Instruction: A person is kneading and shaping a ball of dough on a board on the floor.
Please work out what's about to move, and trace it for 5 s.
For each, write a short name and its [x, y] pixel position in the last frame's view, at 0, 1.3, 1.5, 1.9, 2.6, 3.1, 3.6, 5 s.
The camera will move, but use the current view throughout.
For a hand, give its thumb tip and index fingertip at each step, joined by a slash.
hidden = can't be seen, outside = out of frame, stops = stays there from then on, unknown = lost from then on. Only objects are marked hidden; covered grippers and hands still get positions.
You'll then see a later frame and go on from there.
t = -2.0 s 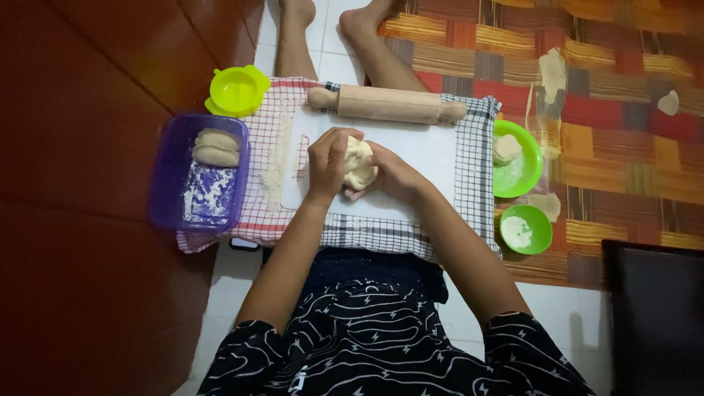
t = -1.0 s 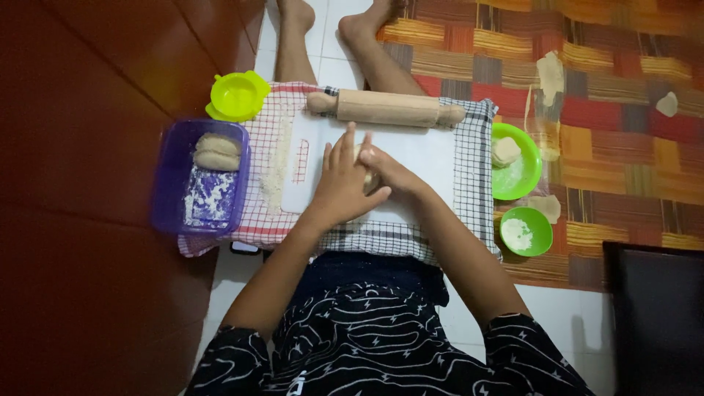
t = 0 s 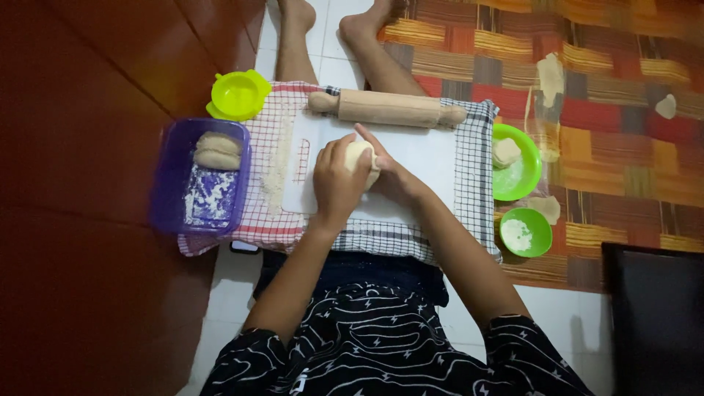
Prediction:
pale round dough ball: [360, 165] [374, 174] [372, 176] [372, 172] [364, 170] [366, 174] [362, 171] [379, 170]
left hand: [369, 150]/[355, 137] [392, 157]/[374, 149] [386, 158]/[374, 155] [398, 154]/[383, 152] [401, 155]/[391, 146] [405, 150]/[392, 148] [402, 153]/[391, 150] [393, 203]/[392, 138]
right hand: [381, 158]/[362, 126] [386, 131]/[358, 128] [385, 136]/[368, 124] [413, 129]/[409, 125] [415, 132]/[412, 128] [415, 132]/[412, 127] [415, 130]/[410, 129] [407, 130]/[402, 132]

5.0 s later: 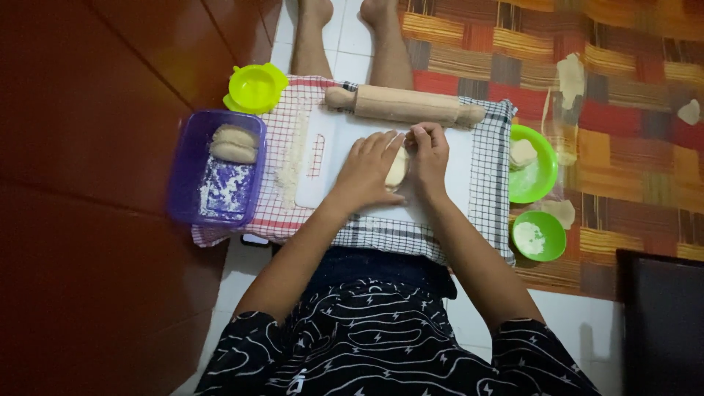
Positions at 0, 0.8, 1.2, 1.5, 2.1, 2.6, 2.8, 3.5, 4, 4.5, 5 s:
pale round dough ball: [388, 167] [379, 171] [377, 175] [379, 171] [376, 172] [374, 180] [371, 185] [396, 171] [378, 167] stops
left hand: [401, 201]/[402, 135] [387, 144]/[385, 130] [378, 140]/[379, 130] [371, 136]/[380, 126] [362, 131]/[376, 127] [336, 122]/[371, 124] [331, 120]/[369, 123] [326, 119]/[368, 125] [334, 120]/[369, 125] [381, 142]/[390, 139] [369, 140]/[381, 131]
right hand: [418, 128]/[412, 130] [382, 151]/[378, 136] [371, 157]/[375, 145] [374, 159]/[373, 140] [365, 154]/[371, 136] [365, 182]/[360, 162] [367, 203]/[358, 185] [395, 196]/[388, 155] [363, 197]/[379, 153] [362, 198]/[379, 152] [372, 157]/[381, 131]

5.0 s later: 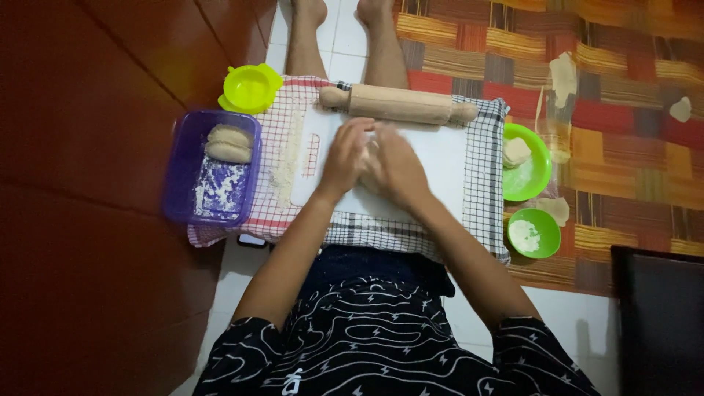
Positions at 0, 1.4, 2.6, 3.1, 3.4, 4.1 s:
left hand: [364, 136]/[376, 128] [381, 143]/[387, 127] [378, 123]/[361, 93] [408, 142]/[403, 133] [398, 147]/[398, 144] [399, 148]/[397, 140]
right hand: [367, 154]/[376, 127] [434, 110]/[420, 119] [403, 125]/[405, 117] [391, 132]/[397, 115] [384, 144]/[392, 127] [388, 142]/[394, 131]

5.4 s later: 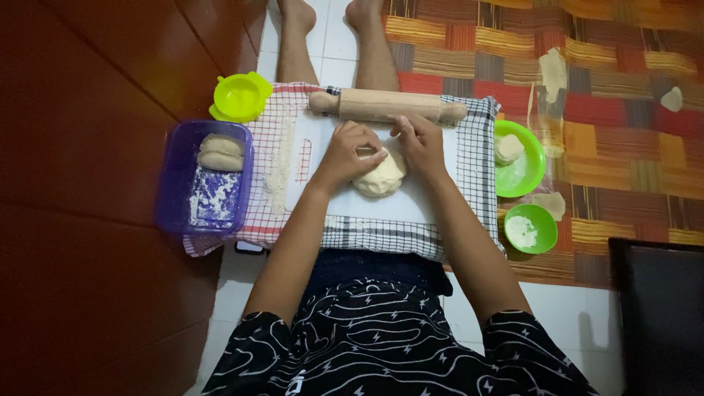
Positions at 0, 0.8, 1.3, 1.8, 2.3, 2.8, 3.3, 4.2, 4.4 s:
left hand: [390, 153]/[381, 153] [380, 137]/[377, 134] [371, 124]/[368, 132] [374, 127]/[369, 134] [373, 129]/[370, 134] [372, 126]/[368, 135] [377, 129]/[366, 140] [370, 127]/[369, 144] [375, 128]/[369, 132]
right hand: [400, 117]/[390, 130] [399, 118]/[386, 132] [408, 114]/[406, 130] [436, 106]/[419, 130] [445, 106]/[427, 124] [444, 104]/[427, 124] [454, 103]/[439, 124] [433, 100]/[426, 119] [423, 104]/[433, 107]

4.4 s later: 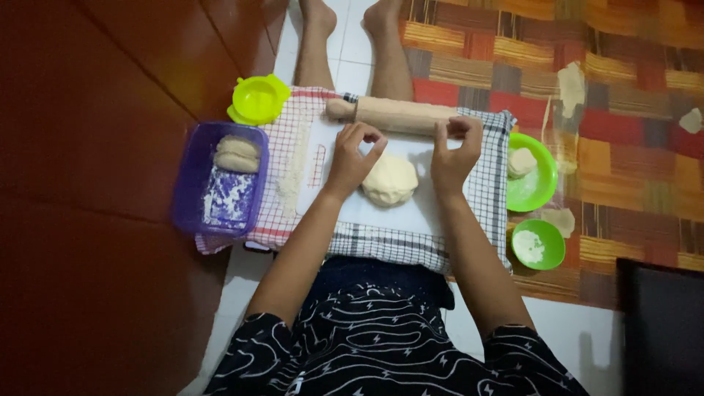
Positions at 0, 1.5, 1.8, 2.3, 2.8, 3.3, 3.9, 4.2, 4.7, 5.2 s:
left hand: [388, 139]/[381, 143] [382, 139]/[387, 133] [382, 138]/[386, 133] [381, 138]/[385, 134] [381, 139]/[385, 134] [381, 138]/[385, 134] [365, 125]/[365, 112] [367, 127]/[366, 112] [382, 140]/[382, 129] [384, 152]/[388, 150]
right hand: [436, 118]/[447, 121] [473, 121]/[490, 105] [477, 122]/[482, 110] [482, 117]/[504, 109] [468, 114]/[495, 104] [493, 112]/[509, 103] [457, 117]/[458, 106] [403, 142]/[396, 137] [422, 128]/[424, 125] [453, 116]/[438, 129]

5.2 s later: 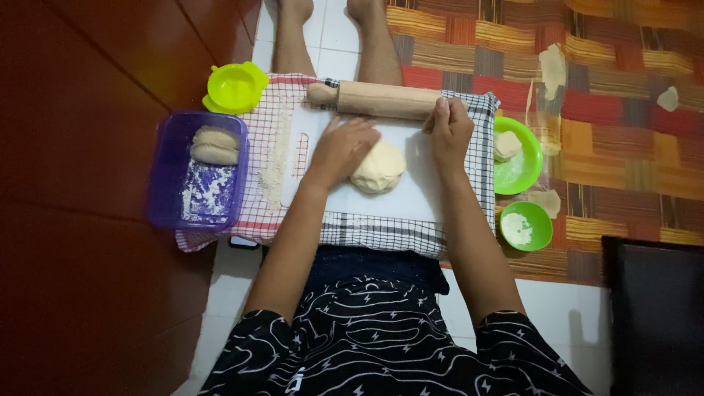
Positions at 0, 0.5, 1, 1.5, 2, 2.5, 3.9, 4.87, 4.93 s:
left hand: [375, 138]/[380, 137] [361, 119]/[359, 133] [330, 108]/[331, 122] [335, 144]/[310, 124] [317, 136]/[286, 114] [315, 155]/[286, 136] [316, 197]/[281, 168] [330, 139]/[303, 114] [330, 139]/[301, 115]

